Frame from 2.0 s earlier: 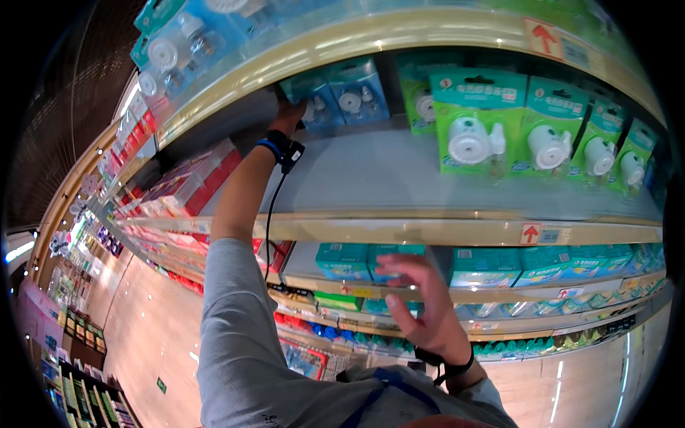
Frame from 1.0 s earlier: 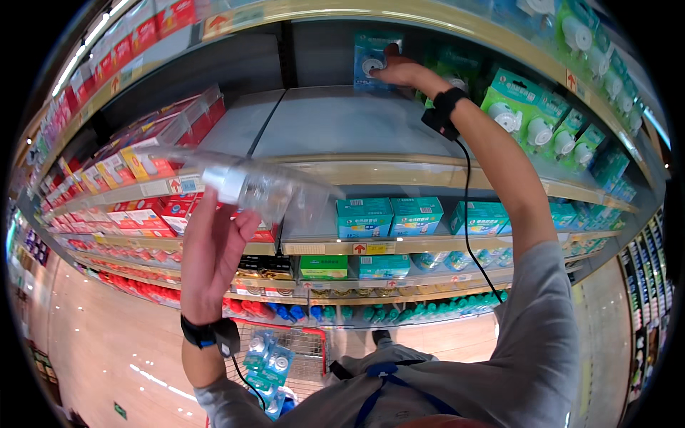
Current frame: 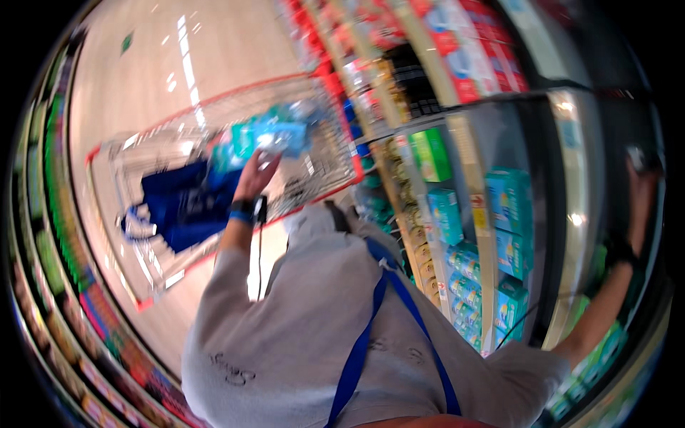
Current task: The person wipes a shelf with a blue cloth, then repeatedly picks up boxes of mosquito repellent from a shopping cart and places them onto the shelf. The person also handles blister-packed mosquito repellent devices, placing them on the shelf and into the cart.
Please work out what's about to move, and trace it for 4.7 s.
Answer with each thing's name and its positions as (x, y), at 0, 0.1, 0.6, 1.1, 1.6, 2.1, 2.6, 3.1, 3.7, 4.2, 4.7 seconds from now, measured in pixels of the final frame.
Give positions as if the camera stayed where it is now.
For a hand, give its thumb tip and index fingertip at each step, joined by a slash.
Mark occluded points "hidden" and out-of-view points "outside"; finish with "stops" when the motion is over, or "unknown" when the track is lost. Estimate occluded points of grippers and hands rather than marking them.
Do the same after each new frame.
blue blister-packed mosquito repellent device: (276, 138) (270, 149) (281, 173) (248, 176) (248, 176) hidden hidden hidden hidden hidden hidden
blue blister-packed mosquito repellent device: (640, 160) (633, 144) (455, 144) (300, 176) (290, 180) (297, 181) (306, 181) stops
blue cloth: hidden (226, 180) (226, 180) (225, 175) (225, 177) (273, 187) (531, 309) (603, 300) (596, 73) (610, 105) (620, 213)
left hand: (262, 150)/(274, 151) (262, 156)/(270, 155) (303, 183)/(302, 186) (237, 185)/(234, 186) (235, 184)/(233, 191) (287, 179)/(279, 139) (447, 241)/(494, 165) (570, 278)/(611, 277) (575, 80)/(592, 62) (593, 108)/(602, 96) (605, 203)/(613, 199)
right hand: (622, 171)/(630, 169) (620, 168)/(631, 165) (398, 166)/(410, 120) (307, 189)/(291, 168) (291, 191)/(285, 179) (291, 205)/(291, 177) (477, 298)/(521, 311) (566, 277)/(601, 286) (582, 251)/(587, 255) (575, 249)/(586, 251) (571, 249)/(584, 248)

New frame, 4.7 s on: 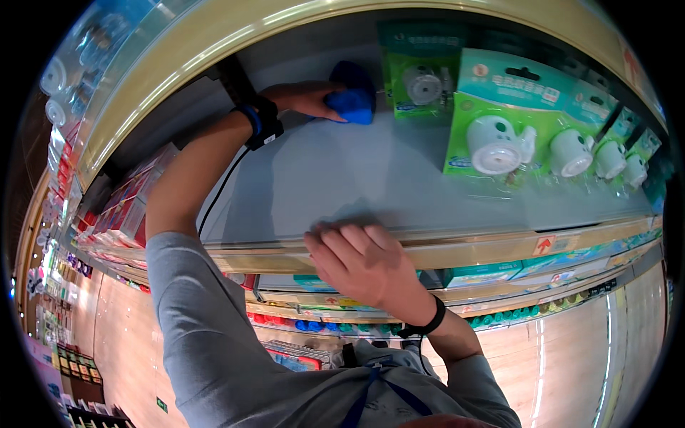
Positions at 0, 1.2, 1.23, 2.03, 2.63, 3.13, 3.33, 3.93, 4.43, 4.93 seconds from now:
blue cloth: (352, 94) (194, 185) (197, 177) (217, 152) (187, 194) (230, 125) (222, 134) (170, 213) (221, 147) (239, 135)
left hand: (344, 123)/(350, 98) (193, 210)/(195, 194) (196, 202)/(198, 188) (224, 165)/(215, 147) (201, 204)/(188, 194) (231, 148)/(234, 124) (229, 156)/(229, 133) (180, 243)/(173, 233) (228, 160)/(219, 152) (248, 148)/(241, 128)

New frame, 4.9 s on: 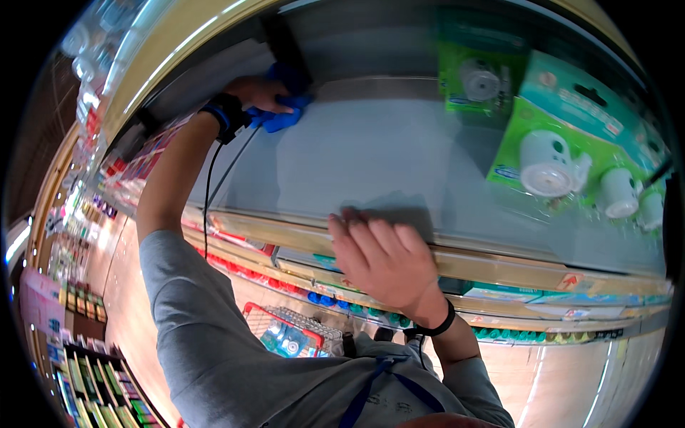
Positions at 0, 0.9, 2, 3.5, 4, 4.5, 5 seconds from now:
blue cloth: (283, 100) (325, 82) (410, 186) (313, 164) (296, 293) (276, 387) (268, 404)
left hand: (290, 113)/(285, 93) (323, 100)/(329, 78) (447, 180)/(425, 133) (296, 217)/(305, 164) (289, 353)/(282, 341) (262, 411)/(253, 403) (264, 414)/(251, 408)
right hand: (354, 242)/(346, 219) (357, 239)/(348, 216) (354, 238)/(348, 220) (346, 259)/(341, 238) (327, 356)/(312, 314) (281, 411)/(265, 398) (296, 383)/(295, 377)

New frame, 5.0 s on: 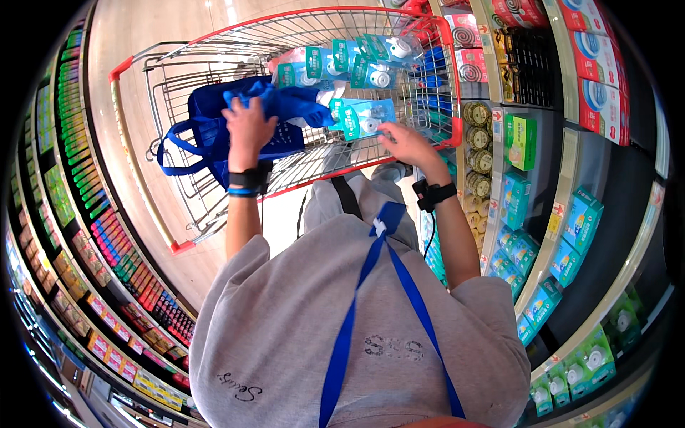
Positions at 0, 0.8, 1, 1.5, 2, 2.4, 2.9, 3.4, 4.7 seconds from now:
blue blister-packed mosquito repellent device: (336, 113) (339, 116) (343, 116) (353, 114) (342, 109) (412, 124) (579, 266) hidden hidden
blue blister-packed mosquito repellent device: (369, 119) (361, 117) (366, 114) (385, 91) (381, 109) (426, 127) (547, 277) (553, 326) (654, 277)
left hand: (271, 118)/(259, 97) (339, 122)/(344, 125) (346, 122)/(350, 127) (360, 118)/(358, 120) (331, 103)/(345, 110) (389, 111)/(399, 95) (526, 228)/(566, 189) unknown
right hand: (381, 138)/(380, 128) (379, 131)/(367, 106) (384, 123)/(377, 113) (397, 113)/(411, 89) (401, 111)/(400, 103) (452, 144)/(443, 119) (519, 287)/(559, 278) (518, 328)/(546, 327) (645, 272)/(656, 278)

